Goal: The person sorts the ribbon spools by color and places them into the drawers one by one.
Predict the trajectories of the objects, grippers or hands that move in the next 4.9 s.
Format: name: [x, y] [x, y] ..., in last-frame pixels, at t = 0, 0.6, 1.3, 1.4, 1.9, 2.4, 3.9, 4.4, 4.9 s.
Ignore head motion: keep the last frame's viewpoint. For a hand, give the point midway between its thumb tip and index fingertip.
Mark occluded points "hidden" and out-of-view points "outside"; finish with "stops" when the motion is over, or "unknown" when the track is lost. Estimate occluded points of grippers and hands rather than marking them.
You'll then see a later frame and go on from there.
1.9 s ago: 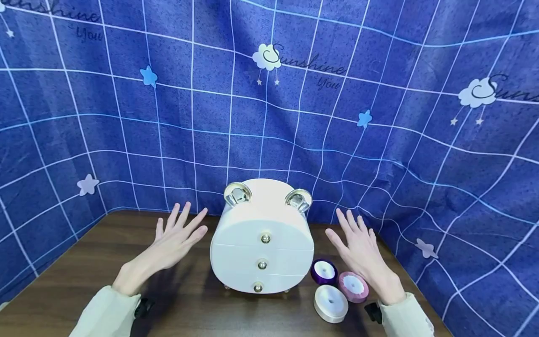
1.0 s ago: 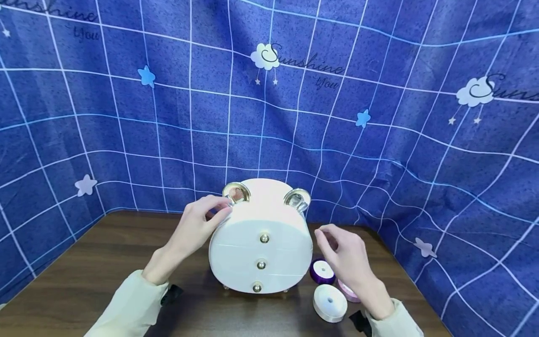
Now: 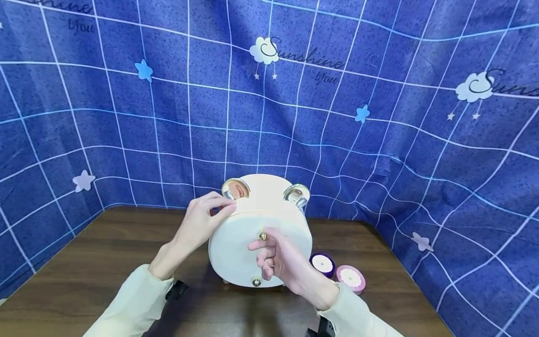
white arched-top drawer with gold knob: [263, 232] [262, 243] [261, 258] [261, 261] [262, 272] stops
purple ribbon spool: [322, 265] [322, 265] [322, 265] [322, 265] [322, 265] [322, 265] [330, 243] [332, 231] [306, 229]
right hand: [251, 238] [251, 253] [251, 274] [251, 277] [252, 290] [315, 242] [317, 240] [315, 230] [291, 230]

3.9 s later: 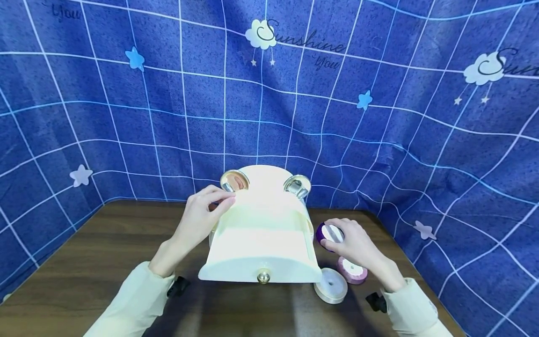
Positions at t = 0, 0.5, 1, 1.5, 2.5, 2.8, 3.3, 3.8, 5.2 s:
white arched-top drawer with gold knob: [262, 267] [262, 267] [262, 267] [262, 267] [261, 267] [261, 263] [261, 256] [261, 252] [262, 225]
purple ribbon spool: [331, 235] [333, 224] [307, 223] [277, 223] [263, 235] [263, 235] [263, 235] [263, 235] hidden
right hand: [319, 232] [316, 222] [291, 223] [260, 225] [251, 285] [252, 281] [252, 271] [252, 264] [252, 232]

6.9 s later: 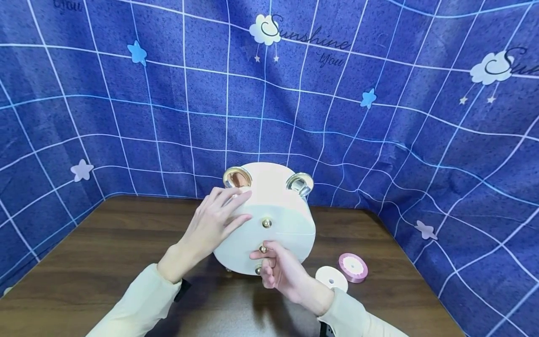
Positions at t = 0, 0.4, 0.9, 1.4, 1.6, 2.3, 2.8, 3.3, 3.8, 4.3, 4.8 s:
white rectangular drawer with gold knob: [263, 247] [263, 250] [262, 257] [262, 263] [262, 266] [261, 276] [262, 285] stops
white ribbon spool: [331, 281] [331, 281] [331, 281] [331, 281] [331, 281] [331, 281] [331, 281] [331, 281] [330, 283] [332, 273] [332, 257]
right hand: [252, 250] [252, 253] [251, 262] [251, 271] [251, 275] [251, 287] [250, 299] [320, 250] [312, 284] [317, 274] [320, 258]

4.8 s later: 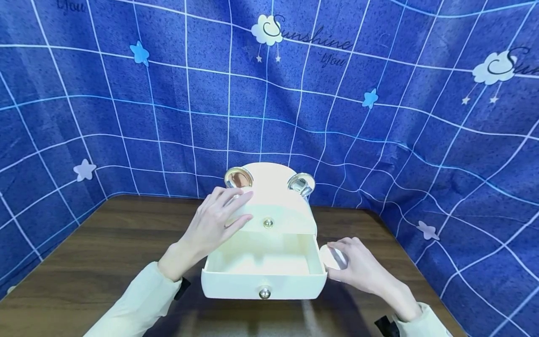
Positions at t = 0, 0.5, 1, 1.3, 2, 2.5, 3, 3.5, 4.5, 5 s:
white rectangular drawer with gold knob: [264, 285] [264, 285] [264, 285] [264, 285] [264, 285] [264, 285] [264, 285] [263, 284] [265, 269] [265, 258]
white ribbon spool: [334, 257] [337, 248] [330, 243] [319, 244] [299, 244] [284, 247] [268, 261] [268, 261] [268, 261] hidden
right hand: [322, 258] [325, 245] [316, 242] [307, 243] [283, 246] [270, 248] [268, 251] [249, 305] [253, 282] [252, 268]

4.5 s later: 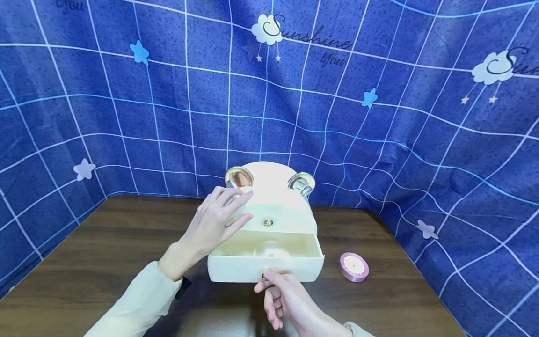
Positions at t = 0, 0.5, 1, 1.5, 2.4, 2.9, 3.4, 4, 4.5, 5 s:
white rectangular drawer with gold knob: [265, 268] [265, 257] [265, 249] stops
white round-bottomed drawer with gold knob: hidden hidden [257, 268] [257, 268] [261, 269] [260, 286] [260, 306] stops
right hand: [253, 281] [252, 268] [253, 257] [249, 264] [249, 276] [248, 296] [247, 318] [292, 276] [338, 260] [335, 263]

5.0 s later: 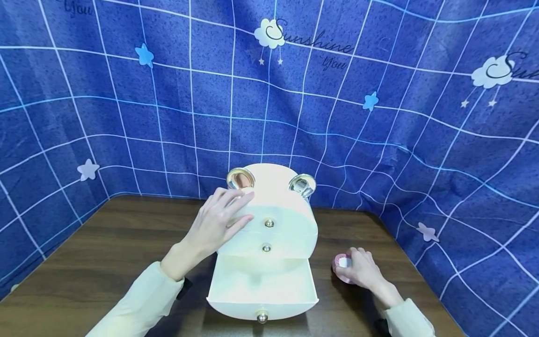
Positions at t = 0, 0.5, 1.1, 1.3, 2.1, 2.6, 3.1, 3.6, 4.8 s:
white round-bottomed drawer with gold knob: [262, 309] [262, 309] [262, 309] [262, 309] [262, 309] [262, 309] [262, 308] [262, 298] [262, 271]
pink ribbon spool: [345, 266] [336, 262] [319, 264] [310, 265] [274, 275] [263, 284] [263, 284] [263, 284] hidden
right hand: [336, 264] [326, 257] [307, 261] [297, 262] [261, 273] [252, 325] [246, 324] [250, 312] [251, 279]

